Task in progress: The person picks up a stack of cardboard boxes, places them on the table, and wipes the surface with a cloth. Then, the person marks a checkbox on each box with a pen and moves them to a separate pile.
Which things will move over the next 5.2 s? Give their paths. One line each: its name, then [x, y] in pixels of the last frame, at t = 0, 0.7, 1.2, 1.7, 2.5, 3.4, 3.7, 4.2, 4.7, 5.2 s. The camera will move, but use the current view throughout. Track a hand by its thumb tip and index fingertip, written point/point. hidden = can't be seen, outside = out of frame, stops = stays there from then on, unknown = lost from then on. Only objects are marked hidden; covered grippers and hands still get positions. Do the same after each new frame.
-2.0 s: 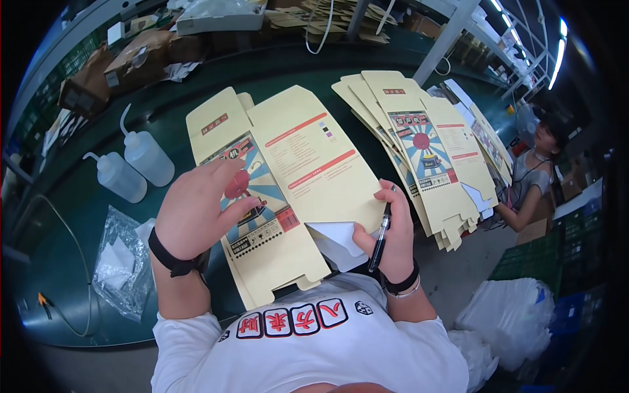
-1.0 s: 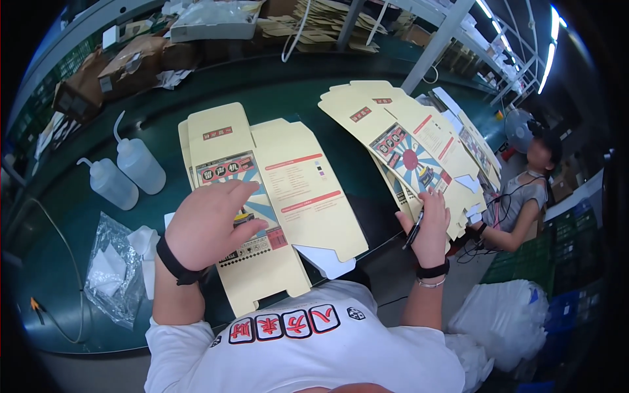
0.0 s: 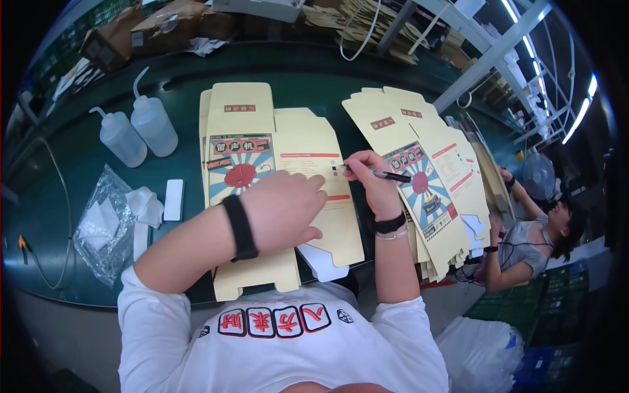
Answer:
black pen: [381, 175] [370, 160] [369, 160] [367, 160] [383, 160] [355, 247] [365, 244] [443, 265] [417, 252] [413, 238]
flat yellow printed box: [275, 177] [275, 177] [275, 177] [275, 177] [275, 177] [282, 175] [292, 166] [378, 153] [433, 163] [432, 157]
left hand: [311, 236]/[312, 200] [320, 235]/[323, 196] [320, 235]/[326, 197] [319, 234]/[325, 195] [321, 230]/[324, 193] [277, 185]/[283, 144] [276, 183]/[281, 143] [275, 189]/[278, 146] [275, 194]/[273, 151] [287, 206]/[285, 173]
right hand: [351, 162]/[350, 163] [330, 159]/[346, 161] [332, 156]/[348, 163] [332, 158]/[346, 163] [351, 144]/[356, 156] [335, 250]/[359, 224] [346, 237]/[375, 218] [427, 239]/[461, 225] [412, 235]/[444, 218] [412, 223]/[433, 211]

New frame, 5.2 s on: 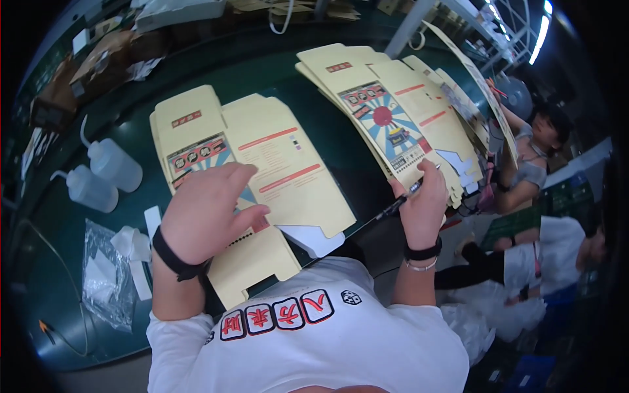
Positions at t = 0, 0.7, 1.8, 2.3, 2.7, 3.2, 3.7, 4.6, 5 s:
black pen: [403, 198] [369, 227] [398, 191] [370, 193] [347, 200] [370, 209] [381, 180] [329, 125] [326, 126]
flat yellow printed box: [401, 110] [380, 117] [402, 119] [362, 112] stops
left hand: [260, 206]/[249, 173] [282, 228]/[270, 206] [282, 234]/[271, 213] [284, 251]/[269, 223] [302, 257]/[284, 212] [327, 238]/[304, 218] [328, 246]/[307, 221] [304, 211]/[287, 168] [306, 212]/[289, 172]
right hand: [398, 183]/[417, 166] [359, 216]/[362, 194] [401, 172]/[415, 166] [341, 182]/[334, 164] [325, 200]/[321, 177] [349, 208]/[336, 183] [358, 176]/[349, 162] [294, 134]/[307, 133] [291, 134]/[305, 137]

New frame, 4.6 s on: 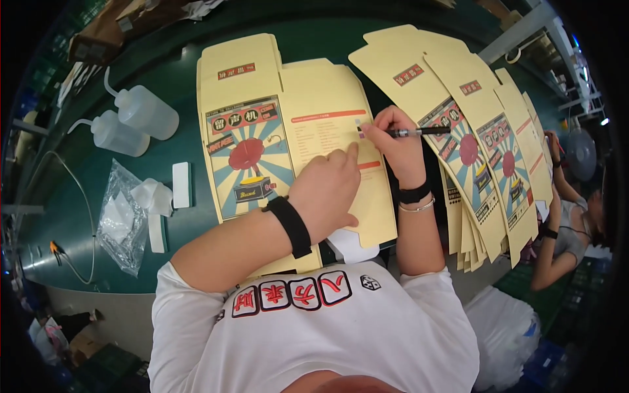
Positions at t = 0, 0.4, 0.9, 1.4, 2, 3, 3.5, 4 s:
black pen: [408, 132] [404, 130] [402, 132] [442, 201] [380, 260] [521, 281] [392, 226] [386, 226]
flat yellow printed box: [287, 147] [287, 147] [287, 147] [287, 147] [290, 164] [490, 170] stops
left hand: [348, 221]/[345, 167] [350, 223]/[345, 171] [348, 219]/[346, 172] [319, 230]/[324, 179] [259, 218]/[259, 171] [265, 227]/[262, 187] [294, 257]/[308, 220] [284, 250]/[297, 215]
right hand: [364, 128]/[380, 133] [360, 126]/[376, 135] [360, 124]/[376, 133] [399, 177]/[398, 172] [361, 249]/[391, 230] [526, 248]/[548, 250] [369, 214]/[390, 199] [355, 227]/[377, 201]

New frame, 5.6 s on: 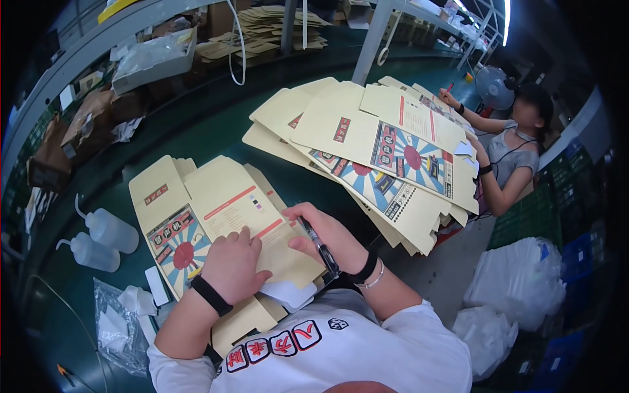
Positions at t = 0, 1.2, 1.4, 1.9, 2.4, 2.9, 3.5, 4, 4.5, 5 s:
black pen: [316, 242] [276, 191] [274, 191] [275, 193] [298, 193] [324, 291] [417, 273] [413, 268] [402, 262] [294, 204]
flat yellow printed box: [208, 236] [206, 246] [206, 246] [206, 246] [206, 246] [207, 249] [243, 213] [388, 182] [386, 154] [326, 174]
left hand: [265, 276]/[252, 243] [258, 288]/[244, 248] [258, 292]/[244, 249] [258, 291]/[245, 248] [259, 293]/[245, 249] [262, 291]/[252, 258] [250, 319]/[249, 291] [255, 308]/[249, 288] [251, 304]/[243, 281] [248, 295]/[234, 260]
right hand: [287, 243]/[293, 220] [244, 206]/[259, 203] [243, 206]/[258, 204] [244, 205]/[258, 205] [260, 195]/[265, 200] [304, 274]/[310, 259] [385, 241]/[398, 234] [398, 253]/[428, 228] [399, 248]/[422, 226] [262, 208]/[259, 210]

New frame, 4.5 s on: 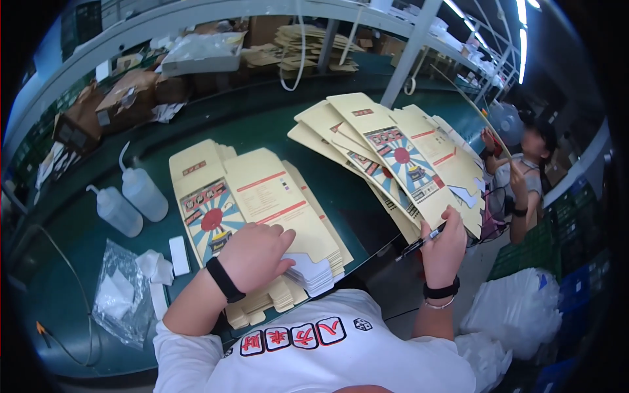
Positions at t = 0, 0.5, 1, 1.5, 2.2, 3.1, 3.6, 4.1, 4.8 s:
black pen: [423, 240] [340, 180] [309, 166] [306, 167] [308, 163] [341, 256] [384, 237] [502, 222] [428, 246]
flat yellow printed box: [417, 149] [375, 153] [375, 153] [375, 153] [375, 153] hidden hidden hidden hidden
flat yellow printed box: [239, 209] [239, 209] [239, 209] [239, 209] [239, 209] [239, 209] [239, 198] [399, 147] [420, 145]
left hand: [288, 263]/[286, 240] [281, 260]/[274, 226] [276, 265]/[274, 227] unknown
right hand: [421, 228]/[440, 209] [313, 180]/[308, 182] [281, 181]/[292, 178] [279, 180]/[290, 179] [282, 172]/[290, 176] [319, 254]/[329, 233] [355, 230]/[366, 216] [490, 202]/[495, 195] [422, 234]/[433, 215]

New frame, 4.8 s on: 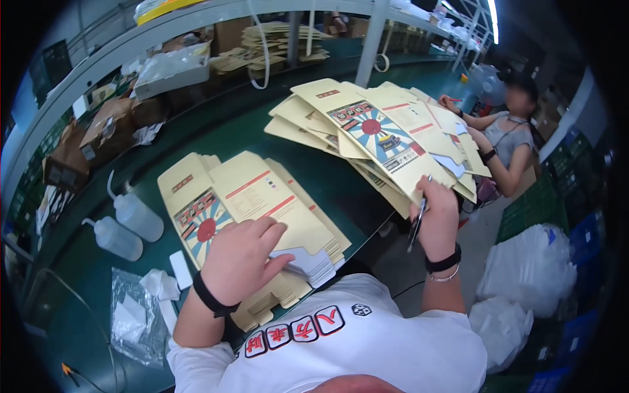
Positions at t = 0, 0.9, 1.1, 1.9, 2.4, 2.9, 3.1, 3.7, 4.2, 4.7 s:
black pen: [418, 221] [299, 173] [288, 174] [283, 168] [284, 167] [364, 201] [361, 228] [359, 238] [348, 246] [346, 291]
flat yellow printed box: [231, 218] [231, 218] [231, 218] [231, 218] [231, 218] [231, 218] [231, 218] [231, 218] [238, 217] [294, 224]
left hand: [286, 260]/[279, 232] [277, 258]/[261, 237] [274, 262]/[260, 239] [272, 258]/[264, 229] [271, 257]/[262, 229] [263, 274]/[250, 253] [238, 311]/[221, 292] [261, 284]/[251, 284] [261, 299]/[223, 289] [272, 319]/[244, 301]
right hand: [409, 211]/[417, 189] [270, 183]/[274, 183] [265, 190]/[270, 186] [258, 184]/[270, 182] [260, 179]/[270, 179] [326, 196]/[324, 200] [336, 220]/[335, 217] [338, 238]/[340, 222] [339, 244]/[338, 231] [333, 274]/[335, 250]

